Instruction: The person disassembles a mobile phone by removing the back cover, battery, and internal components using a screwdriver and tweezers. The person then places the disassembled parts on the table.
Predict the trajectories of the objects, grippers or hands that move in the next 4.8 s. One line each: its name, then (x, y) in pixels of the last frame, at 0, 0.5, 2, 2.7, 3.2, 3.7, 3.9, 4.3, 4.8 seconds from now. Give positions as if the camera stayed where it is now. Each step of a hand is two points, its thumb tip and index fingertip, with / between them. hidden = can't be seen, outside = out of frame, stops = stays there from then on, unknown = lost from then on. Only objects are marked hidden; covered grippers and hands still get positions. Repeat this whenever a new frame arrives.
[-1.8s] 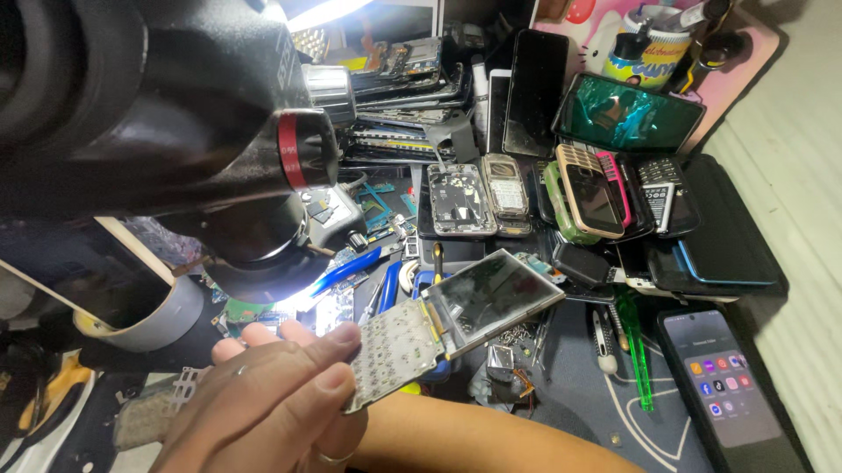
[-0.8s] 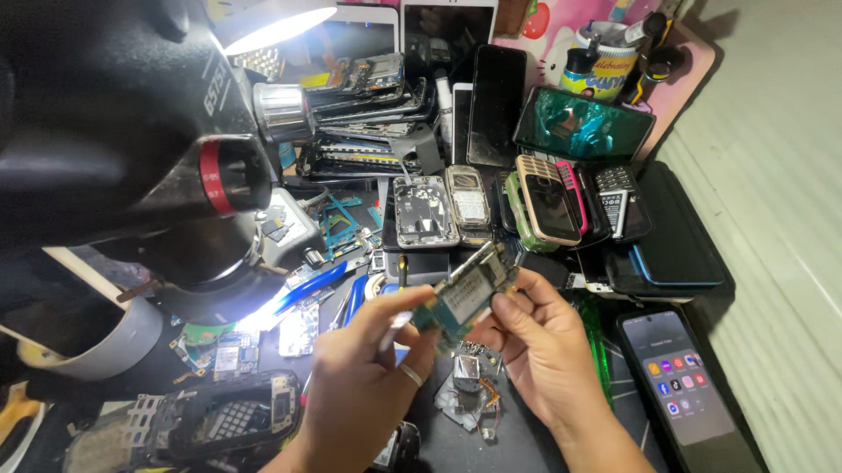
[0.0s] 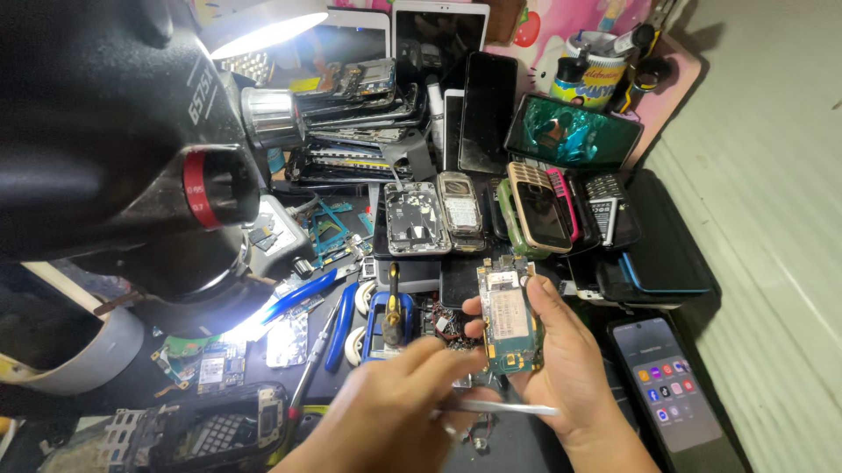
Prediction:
phone circuit board with screen: (508, 315) hidden (496, 330) (483, 345) (473, 360) (475, 361) (466, 330) (472, 347) (466, 355)
metal tweezers: (493, 407) (675, 244) (427, 348) (400, 333) (388, 328) (364, 353) (366, 340) (355, 325) (358, 316)
left hand: (471, 404)/(486, 357) (659, 279)/(624, 263) (436, 357)/(450, 330) (424, 334)/(428, 308) (429, 331)/(423, 322) (415, 314)/(421, 313) (408, 310)/(403, 303) (401, 295)/(411, 293) (405, 317)/(407, 309)
right hand: (541, 281)/(498, 283) (557, 283)/(511, 271) (549, 287)/(482, 290) (520, 297)/(459, 307) (502, 309)/(452, 324) (506, 311)/(454, 329) (489, 344)/(463, 313) (443, 383)/(461, 322) (439, 388)/(455, 331)

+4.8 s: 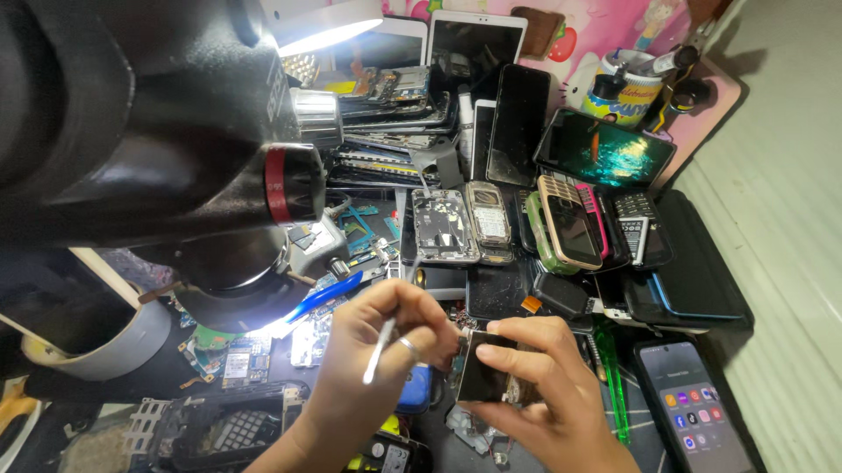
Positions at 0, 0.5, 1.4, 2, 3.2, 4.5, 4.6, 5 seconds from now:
phone circuit board with screen: (495, 372) (503, 361) (535, 359) (514, 384) (509, 390) stops
metal tweezers: (389, 326) (386, 291) (399, 309) (469, 395) (436, 343) (442, 338) (441, 340) (447, 343)
left hand: (436, 330)/(438, 322) (442, 330)/(442, 310) (482, 388)/(467, 364) (467, 360)/(476, 338) (465, 357)/(465, 342) (469, 350)/(467, 333) (469, 353)/(466, 336) (463, 349)/(454, 340)
right hand: (464, 403)/(487, 346) (472, 396)/(496, 339) (573, 313)/(507, 309) (549, 341)/(495, 346) (536, 341)/(484, 351) (543, 326)/(481, 334) (540, 327)/(482, 336) (536, 329)/(479, 338)

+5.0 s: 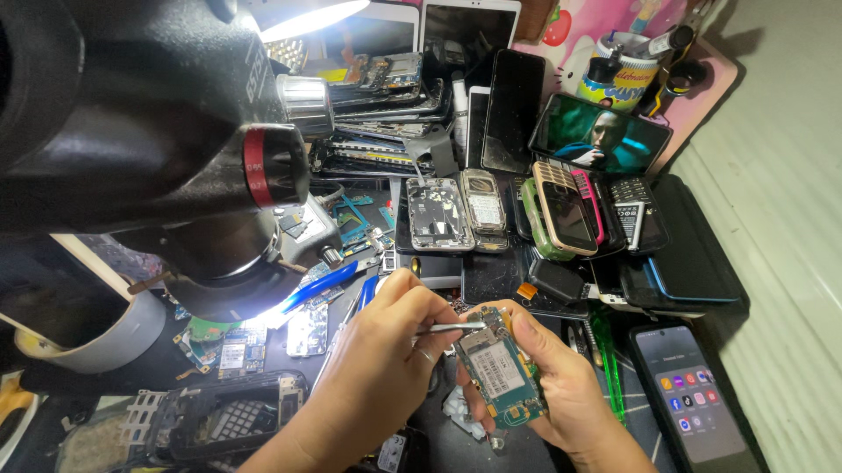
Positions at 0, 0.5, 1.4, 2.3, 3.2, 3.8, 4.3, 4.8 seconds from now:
phone circuit board with screen: (499, 368) (514, 338) (566, 297) (561, 296) (539, 297) (526, 317) (538, 305) (548, 306)
white and green keypad board: hidden hidden hidden hidden (512, 322) (506, 349) (512, 324) (519, 324)
metal tweezers: (437, 328) (445, 348) (522, 383) (537, 368) (412, 335) (421, 335) (416, 332) (424, 364)
left hand: (453, 335)/(443, 326) (452, 327)/(454, 310) (512, 408)/(520, 380) (519, 395)/(522, 396) (458, 331)/(459, 313) (465, 346)/(464, 338) (450, 311)/(457, 271) (484, 343)/(479, 327)
right hand: (527, 313)/(470, 323) (552, 292)/(493, 276) (622, 284)/(579, 236) (605, 283)/(579, 246) (533, 311)/(570, 255) (545, 327)/(542, 255) (584, 292)/(554, 259) (579, 278)/(563, 284)

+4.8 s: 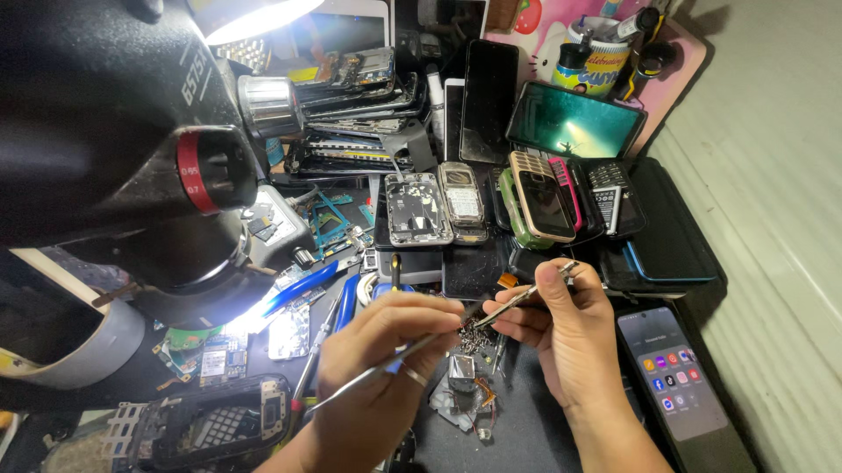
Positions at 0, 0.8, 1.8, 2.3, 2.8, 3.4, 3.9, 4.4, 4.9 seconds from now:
phone circuit board with screen: (525, 294) (524, 297) (505, 313) (510, 308) (514, 302) (525, 296) (507, 311) (503, 316) (511, 320)
white and green keypad board: (497, 314) (499, 312) (484, 329) (483, 322) (476, 314) (488, 304) (468, 318) (466, 325) (440, 296)
metal tweezers: (392, 360) (415, 385) (385, 307) (394, 318) (419, 416) (469, 403) (406, 418) (363, 327) (334, 295)
left hand: (452, 336)/(446, 320) (467, 352)/(462, 343) (437, 326)/(433, 314) (441, 333)/(439, 326) (454, 369)/(468, 363) (481, 392)/(469, 392) (459, 354)/(458, 353) (434, 320)/(421, 316) (408, 294)/(395, 289)
right hand: (553, 265)/(540, 271) (538, 271)/(544, 277) (511, 283)/(521, 287) (516, 293)/(524, 274) (527, 296)/(536, 259) (539, 296)/(557, 255) (517, 306)/(534, 271) (507, 312)/(520, 273) (518, 308)/(523, 259)

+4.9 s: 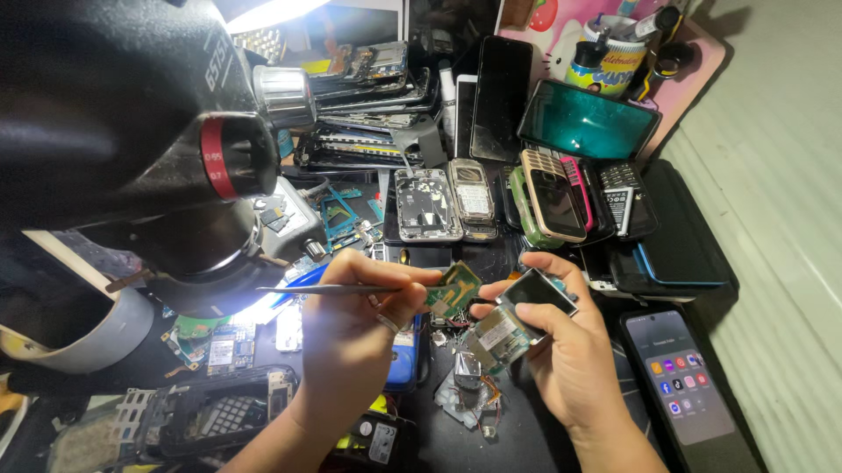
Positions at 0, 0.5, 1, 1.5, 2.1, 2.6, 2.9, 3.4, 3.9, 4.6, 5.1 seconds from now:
phone circuit board with screen: (518, 319) (524, 337) (527, 337) (552, 325) (525, 351) (513, 344) (510, 338) (520, 323) (532, 302) (528, 302) (519, 308)
white and green keypad board: (451, 292) (462, 307) (472, 313) (492, 293) (317, 348) (199, 385) (198, 387) (211, 394) stops
metal tweezers: (345, 289) (356, 296) (362, 308) (395, 343) (317, 456) (254, 427) (256, 425) (466, 428) (494, 386) (520, 339) (490, 372)
left hand: (417, 290)/(405, 285) (426, 302)/(413, 294) (439, 313)/(426, 303) (427, 303)/(439, 276) (238, 437)/(261, 389) (200, 436)/(210, 408) (212, 446)/(217, 397) (519, 372)/(510, 325) (517, 387)/(533, 361) stops
right hand: (525, 308)/(531, 259) (510, 316)/(519, 269) (496, 317)/(520, 279) (521, 304)/(557, 268) (551, 279)/(516, 284) (546, 284)/(497, 277) (551, 274)/(487, 269) (569, 267)/(506, 264) (605, 263)/(544, 252) (594, 269)/(547, 268) (576, 275)/(539, 272)

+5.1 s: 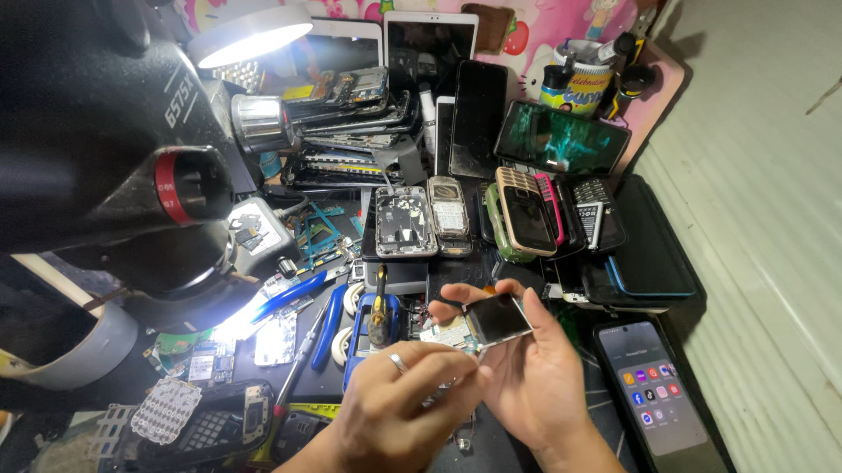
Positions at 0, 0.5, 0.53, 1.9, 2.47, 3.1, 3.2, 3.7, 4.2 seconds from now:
metal tweezers: (445, 389) (485, 372) (485, 372) (388, 384) (377, 346) (365, 317) (365, 315) (359, 325) (365, 349)
left hand: (468, 402)/(481, 378) (477, 414)/(475, 403) (477, 413)/(475, 403) (432, 357)/(443, 344) (442, 342)/(431, 343) (429, 327)/(421, 322) (429, 326)/(421, 321) (426, 329)/(417, 322) (434, 341)/(435, 331)
right hand: (536, 292)/(500, 289) (534, 311)/(504, 282) (533, 311)/(504, 283) (431, 368)/(481, 286) (431, 368)/(479, 284) (431, 365)/(487, 278) (433, 365)/(486, 277) (437, 358)/(488, 285) (444, 361)/(497, 272)

